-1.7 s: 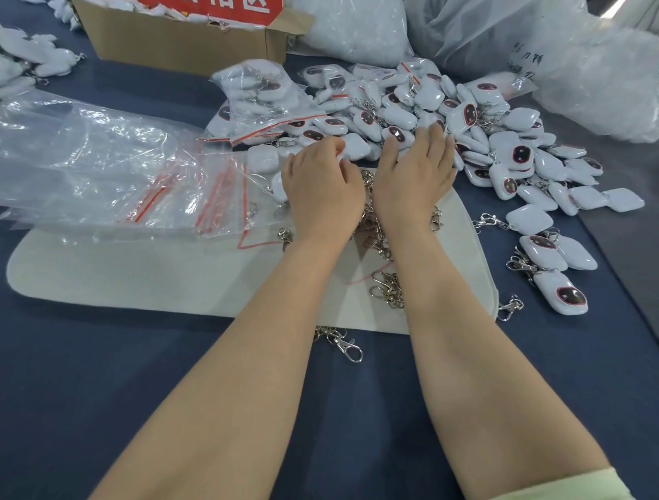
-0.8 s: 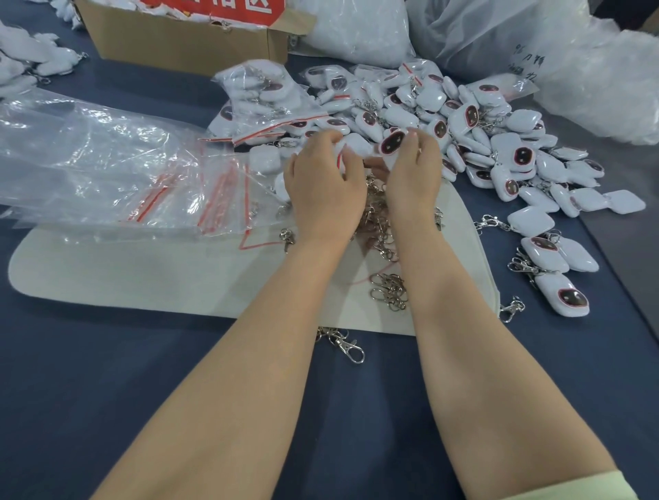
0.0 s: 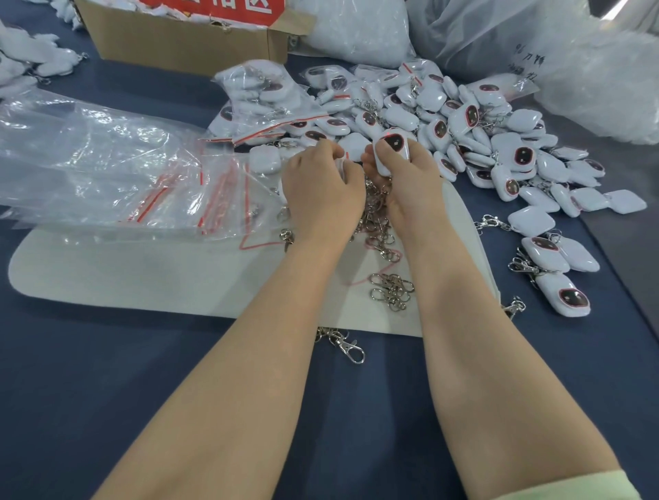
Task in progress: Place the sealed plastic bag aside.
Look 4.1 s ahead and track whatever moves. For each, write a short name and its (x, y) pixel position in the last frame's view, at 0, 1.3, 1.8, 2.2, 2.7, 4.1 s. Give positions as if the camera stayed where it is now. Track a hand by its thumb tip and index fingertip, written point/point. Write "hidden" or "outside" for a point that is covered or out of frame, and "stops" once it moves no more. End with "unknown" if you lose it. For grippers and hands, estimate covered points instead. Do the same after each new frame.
clear zip bag with red seal: (276, 191) (277, 189) (336, 167) (343, 171) (289, 181) (270, 187)
white keychain with dark oval face: (391, 150) (390, 133) (383, 149) (383, 152) (393, 144) (356, 160)
left hand: (342, 158)/(337, 152) (321, 146)/(327, 133) (314, 147)/(326, 130) (337, 162)/(336, 140) (355, 170)/(344, 142) (346, 161)/(340, 150)
right hand: (376, 148)/(377, 146) (387, 131)/(395, 130) (386, 142)/(390, 143) (385, 144)/(392, 145) (389, 141)/(401, 131) (362, 165)/(366, 151)

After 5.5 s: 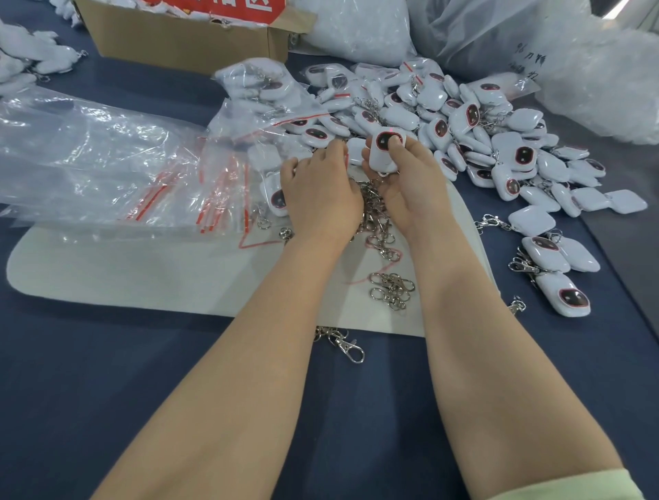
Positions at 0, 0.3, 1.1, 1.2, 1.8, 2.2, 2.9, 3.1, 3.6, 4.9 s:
white keychain with dark oval face: (386, 149) (382, 134) hidden hidden hidden hidden hidden hidden hidden hidden
white keychain with dark oval face: hidden hidden hidden hidden (414, 156) (415, 152) (393, 147) (393, 150) (389, 148) hidden
left hand: (341, 173)/(342, 148) (332, 147)/(338, 135) (328, 119)/(345, 104) (333, 132)/(343, 119) (359, 169)/(342, 159) (358, 171)/(342, 162) (358, 169)/(342, 159) (359, 171)/(342, 161) (358, 170)/(342, 163) (335, 121)/(343, 108)
right hand: (385, 144)/(379, 138) (375, 133)/(387, 134) (355, 138)/(334, 134) (386, 136)/(364, 128) (377, 164)/(407, 165) (404, 142)/(424, 133) (397, 134)/(391, 138) (384, 141)/(380, 148) (391, 138)/(379, 141) (349, 163)/(332, 167)

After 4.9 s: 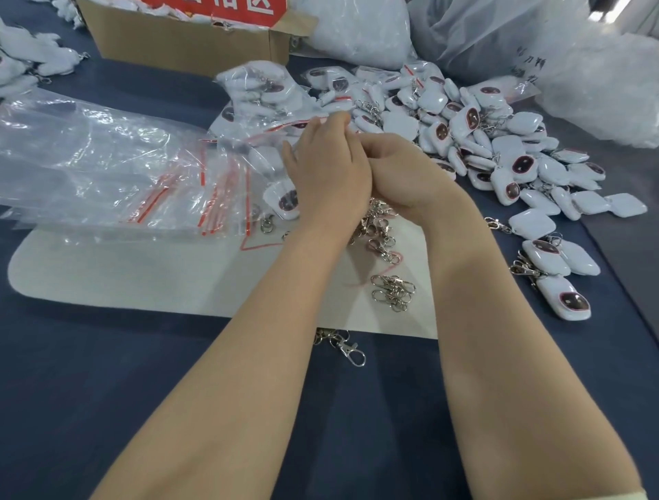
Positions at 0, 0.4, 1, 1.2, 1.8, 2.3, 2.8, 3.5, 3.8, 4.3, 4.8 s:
white keychain with dark oval face: hidden (406, 155) (404, 154) (404, 148) (409, 145) (414, 142) (411, 133) (386, 139) (386, 136) (359, 120) (366, 156)
left hand: (336, 123)/(344, 111) (349, 161)/(343, 156) (353, 162)/(343, 159) (353, 164)/(343, 160) (353, 163)/(343, 161) (352, 163)/(344, 169) (352, 162)/(344, 167) (354, 162)/(344, 167) (355, 158)/(344, 161) (339, 144)/(339, 151) (343, 146)/(342, 147)
right hand: (350, 165)/(333, 170) (406, 165)/(394, 155) (376, 163)/(386, 156) (383, 157)/(390, 164) (392, 150)/(390, 152) (410, 138)/(421, 131) (406, 129)/(403, 130) (394, 131)/(373, 130) (379, 143)/(368, 132) (360, 125)/(383, 116) (363, 187)/(361, 188)

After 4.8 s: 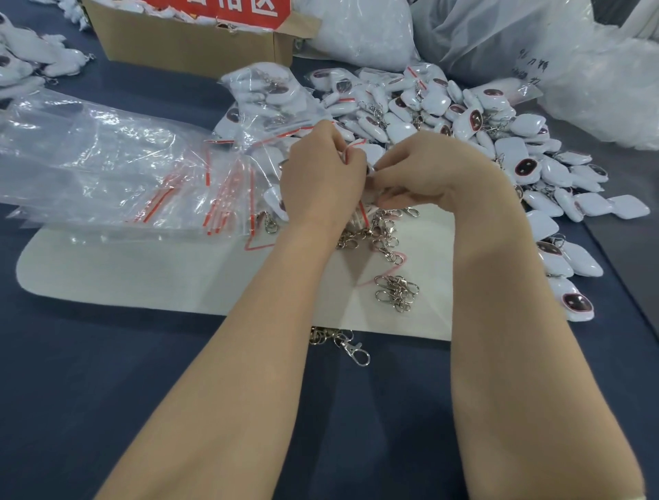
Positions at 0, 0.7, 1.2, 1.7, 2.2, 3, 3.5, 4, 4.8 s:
white keychain with dark oval face: hidden hidden hidden hidden (410, 135) (397, 148) (399, 131) (380, 163) hidden
left hand: (348, 147)/(347, 148) (355, 158)/(346, 154) (355, 160)/(345, 155) (354, 159)/(345, 156) (354, 159)/(345, 156) (355, 159)/(346, 159) (352, 155)/(345, 158) (363, 147)/(353, 155) (362, 153)/(355, 164)
right hand: (367, 187)/(365, 188) (417, 182)/(419, 170) (420, 166)/(444, 157) (421, 133)/(420, 135) (415, 124)/(405, 134) (398, 141)/(384, 140) (391, 138)/(394, 133) (372, 172)/(372, 168) (431, 171)/(422, 161)

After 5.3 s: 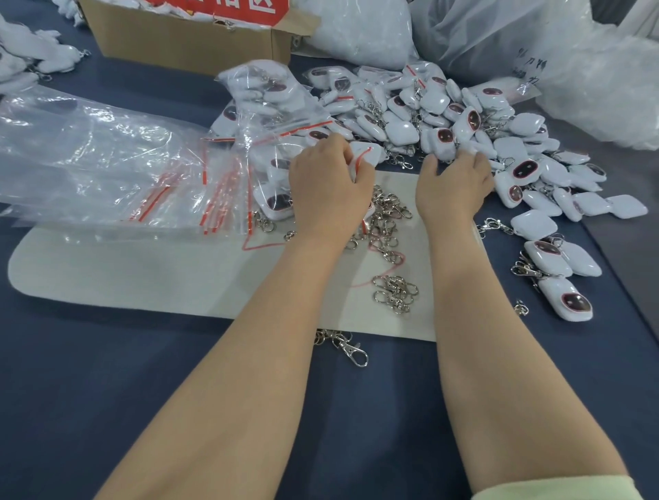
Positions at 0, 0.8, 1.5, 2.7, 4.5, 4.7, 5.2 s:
clear zip bag with red seal: (278, 186) (278, 186) (277, 186) (277, 186) (262, 188) (262, 188) (271, 197)
white keychain with dark oval face: hidden (428, 158) (403, 156) (397, 150) hidden hidden hidden
left hand: (358, 153)/(352, 162) (358, 153)/(351, 163) (358, 153)/(351, 163) (359, 153)/(352, 162) (315, 151)/(313, 148) (336, 154)/(327, 155) (350, 157)/(343, 169)
right hand: (438, 152)/(467, 146) (440, 145)/(413, 138) (390, 145)/(387, 145) (387, 142)/(381, 143) (291, 67)/(279, 58) (340, 99)/(326, 93) (387, 176)/(376, 152)

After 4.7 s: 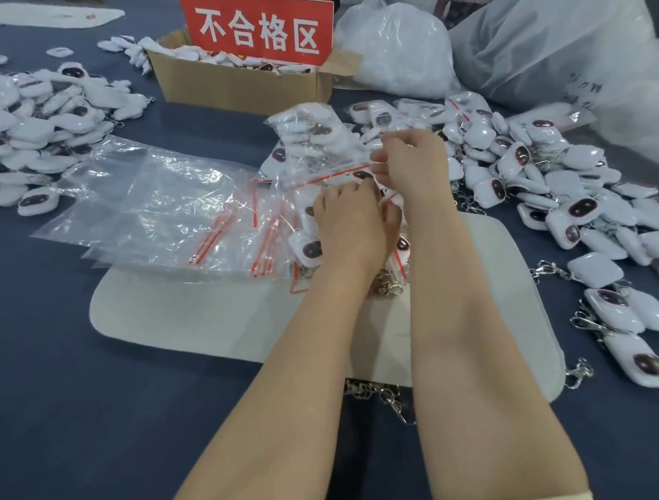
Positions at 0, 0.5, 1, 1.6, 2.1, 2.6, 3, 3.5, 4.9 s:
clear zip bag with red seal: (311, 231) (318, 240) (318, 235) (328, 233) (328, 234) (330, 234) (377, 247) stops
white keychain with dark oval face: (490, 192) (490, 192) (490, 192) (468, 182) (453, 185) (448, 184) stops
left hand: (383, 196)/(373, 196) (397, 201)/(389, 211) (399, 197)/(387, 202) (386, 179)/(391, 191) (401, 200)/(377, 187) (417, 201)/(384, 181) (373, 114)/(396, 161) (368, 146)/(343, 165) (414, 122)/(424, 170)
right hand: (387, 143)/(374, 139) (433, 214)/(421, 190) (396, 210)/(387, 195) (492, 178)/(468, 180) (480, 177)/(458, 185) (458, 176)/(451, 183) stops

